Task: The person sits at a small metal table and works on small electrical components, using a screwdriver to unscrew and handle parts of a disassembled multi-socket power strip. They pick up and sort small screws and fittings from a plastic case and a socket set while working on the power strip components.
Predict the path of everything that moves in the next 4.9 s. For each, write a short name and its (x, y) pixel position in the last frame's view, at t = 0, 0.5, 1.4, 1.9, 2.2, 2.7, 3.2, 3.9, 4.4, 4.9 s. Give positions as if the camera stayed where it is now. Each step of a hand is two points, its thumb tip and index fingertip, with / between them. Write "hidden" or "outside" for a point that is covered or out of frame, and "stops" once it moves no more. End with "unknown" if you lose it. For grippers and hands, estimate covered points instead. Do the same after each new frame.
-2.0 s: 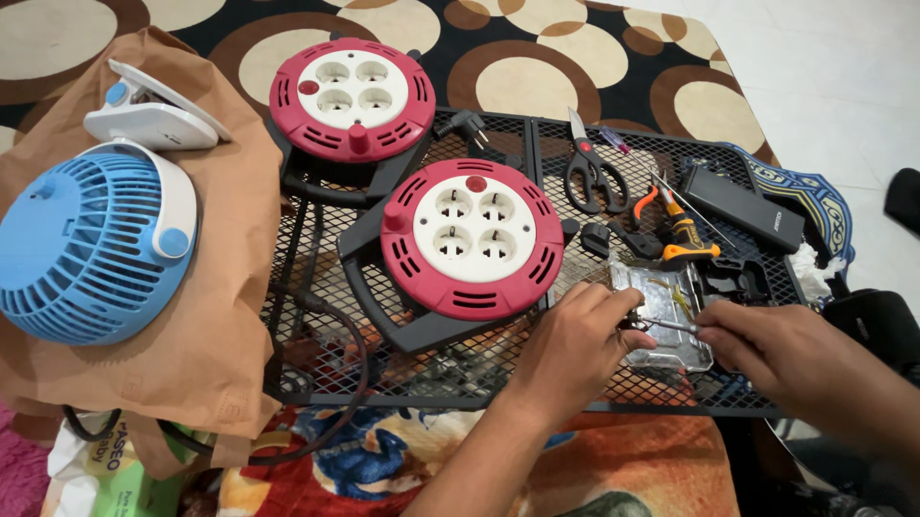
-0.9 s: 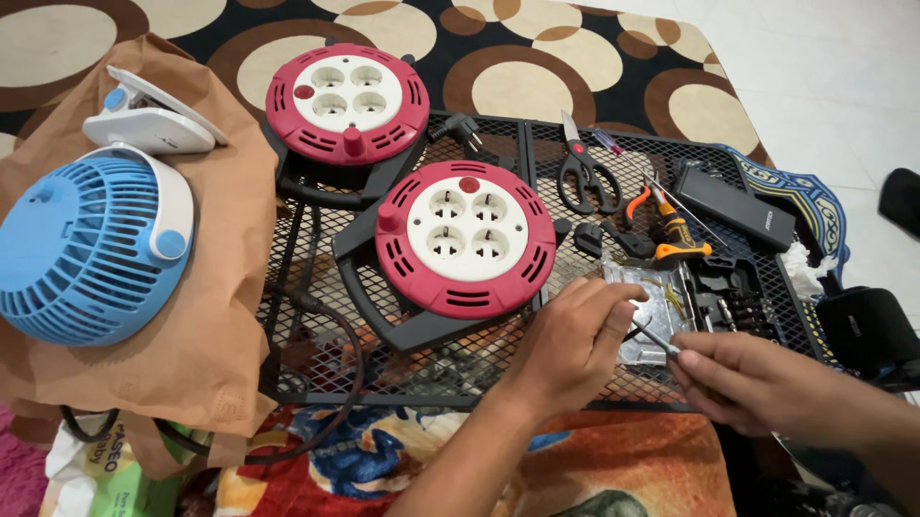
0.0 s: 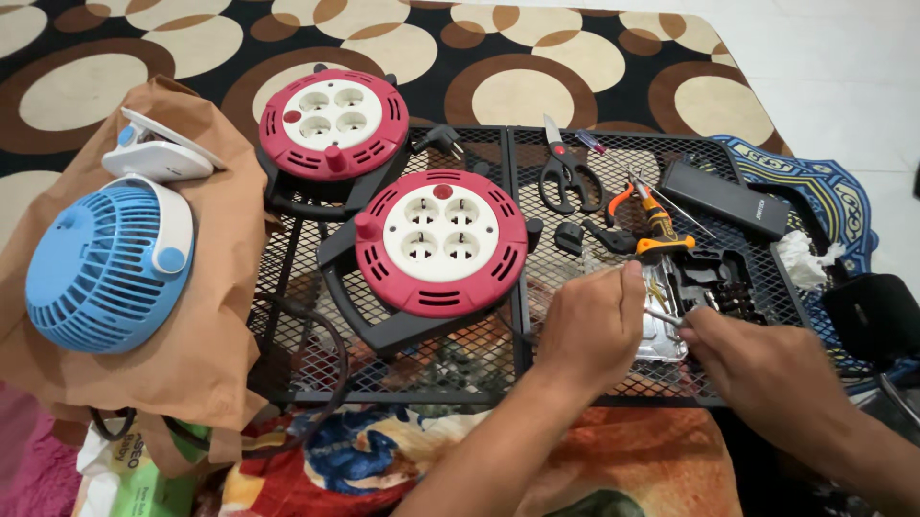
slim silver screwdriver: (681, 323) (679, 342) (661, 321) (665, 336) (652, 319) (659, 325) (647, 301) (649, 296) (634, 301) (620, 306)
left hand: (638, 265)/(634, 299) (660, 290)/(648, 296) (642, 265)/(634, 283) (649, 279)/(636, 288) (630, 264)/(625, 284) (643, 275)/(631, 289) (623, 259)/(622, 293) (627, 297)/(631, 261) (622, 302)/(625, 265) (627, 298)/(625, 269)
right hand: (679, 339)/(697, 334) (694, 359)/(694, 373) (670, 333)/(662, 329) (670, 325)/(665, 350) (661, 331)/(662, 325) (669, 334)/(663, 342) (662, 329)/(653, 301) (668, 311)/(666, 279) (649, 306)/(653, 274) (654, 304)/(662, 289)

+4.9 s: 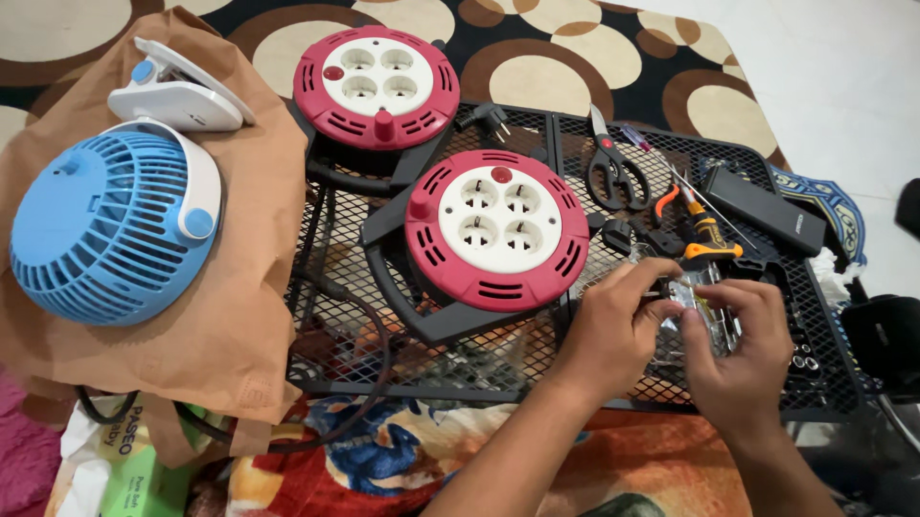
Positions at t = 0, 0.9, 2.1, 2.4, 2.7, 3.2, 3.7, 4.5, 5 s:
small black plug insert with metal pins: (660, 290) (646, 306) (645, 298) (648, 299) (648, 298) (648, 296) (637, 305) (645, 299) (658, 293)
left hand: (675, 302)/(675, 272) (669, 321)/(664, 293) (652, 299)/(653, 290) (648, 298)/(651, 288) (643, 299)/(649, 288) (645, 300)/(652, 288) (640, 314)/(645, 297) (655, 309)/(649, 280) (657, 302)/(653, 280)
right hand: (692, 310)/(703, 295) (677, 311)/(672, 294) (664, 306)/(666, 298) (666, 306)/(669, 299) (670, 307)/(675, 301) (679, 305)/(684, 301) (644, 321)/(662, 300) (663, 309)/(669, 298) (692, 307)/(694, 296)

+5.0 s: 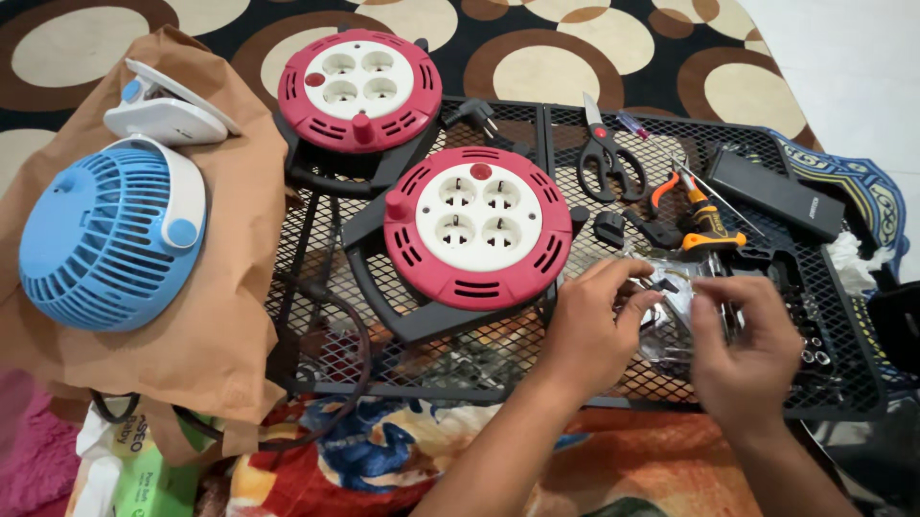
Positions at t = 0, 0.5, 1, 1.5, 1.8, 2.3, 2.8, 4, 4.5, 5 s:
small black plug insert with metal pins: (658, 286) (644, 284) (646, 287) (653, 291) (651, 298) (641, 289) (643, 288) (638, 291) (645, 281) (669, 284)
left hand: (657, 295)/(653, 273) (656, 293)/(653, 275) (648, 297)/(645, 281) (654, 308)/(654, 273) (657, 317)/(654, 274) (651, 300)/(651, 275) (649, 302)/(651, 274) (642, 306)/(648, 271) (648, 297)/(646, 267) (664, 299)/(659, 281)
right hand: (697, 300)/(699, 288) (667, 302)/(678, 283) (674, 305)/(679, 280) (668, 303)/(679, 290) (665, 303)/(673, 296) (657, 305)/(663, 293) (656, 306)/(663, 290) (695, 304)/(763, 247) (656, 307)/(666, 274) (674, 303)/(686, 282)

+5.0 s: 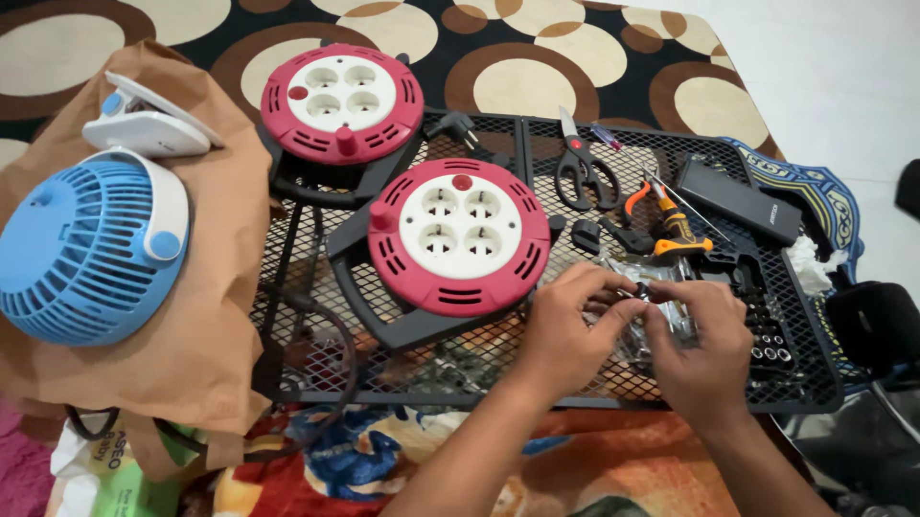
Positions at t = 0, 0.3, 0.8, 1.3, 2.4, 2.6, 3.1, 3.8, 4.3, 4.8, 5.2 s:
small black plug insert with metal pins: (641, 290) (648, 289) (645, 298) (638, 297) (635, 296) (632, 295) (627, 307) (639, 294) stops
left hand: (637, 304)/(632, 288) (644, 305)/(641, 289) (647, 310)/(643, 299) (632, 311)/(634, 295) (635, 311)/(628, 300) (631, 310)/(623, 299) (628, 301)/(617, 296) (651, 299)/(644, 271) (659, 306)/(633, 282) (637, 291)/(634, 276) (623, 287)/(633, 275)
right hand: (647, 308)/(657, 288) (657, 309)/(674, 295) (648, 316)/(661, 300) (644, 315)/(657, 300) (629, 321)/(646, 302) (628, 321)/(643, 296) (632, 324)/(639, 314) (656, 314)/(662, 301) (653, 322)/(662, 305) (655, 312)/(662, 305) (653, 310)/(660, 302)

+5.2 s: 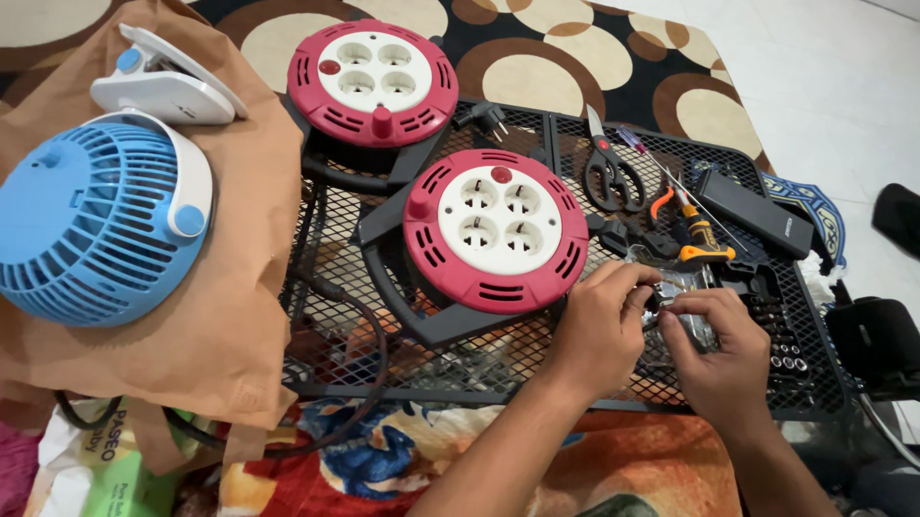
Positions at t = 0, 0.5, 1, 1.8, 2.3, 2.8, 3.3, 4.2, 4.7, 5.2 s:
slim silver screwdriver: (690, 333) (690, 333) (682, 322) (730, 303) (718, 313) (723, 313) (739, 313) (740, 330) stops
small black plug insert with metal pins: (650, 299) (641, 294) (641, 292) hidden hidden hidden (647, 284) (675, 283) stops
left hand: (644, 290)/(655, 279) (630, 290)/(652, 271) (643, 296)/(657, 279) (676, 321)/(662, 318) (652, 339)/(654, 320) (649, 313)/(657, 290) (641, 288)/(655, 269) (685, 286)/(685, 270) (680, 285)/(685, 272) (678, 284)/(683, 271)
right hand: (666, 314)/(674, 306) (718, 303)/(718, 299) (673, 325)/(685, 317) (735, 321)/(740, 306) (711, 330)/(712, 315) (710, 334)/(708, 308) (730, 334)/(734, 320) (763, 345)/(759, 326) (761, 338)/(759, 320) (759, 338)/(760, 322)

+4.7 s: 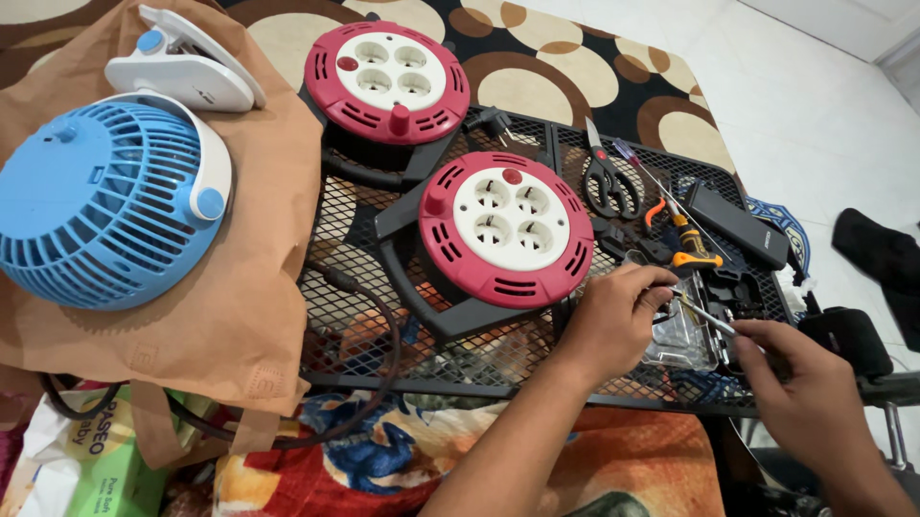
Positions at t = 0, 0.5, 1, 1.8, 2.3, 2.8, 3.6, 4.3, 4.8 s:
slim silver screwdriver: (726, 329) (723, 329) (728, 336) (724, 327) (738, 320) (720, 336) (714, 338) (693, 333) (701, 334)
small black plug insert with metal pins: (664, 290) (663, 290) (660, 291) (666, 291) (666, 285) (662, 292) (655, 295) (644, 297) (651, 294)
right hand: (740, 344)/(738, 327) (738, 344)/(738, 329) (728, 348)/(733, 329) (733, 336)/(736, 331) (751, 340)/(750, 329) (735, 353)/(720, 341) (725, 354)/(717, 338) (695, 342)/(696, 330) (707, 342)/(696, 345)

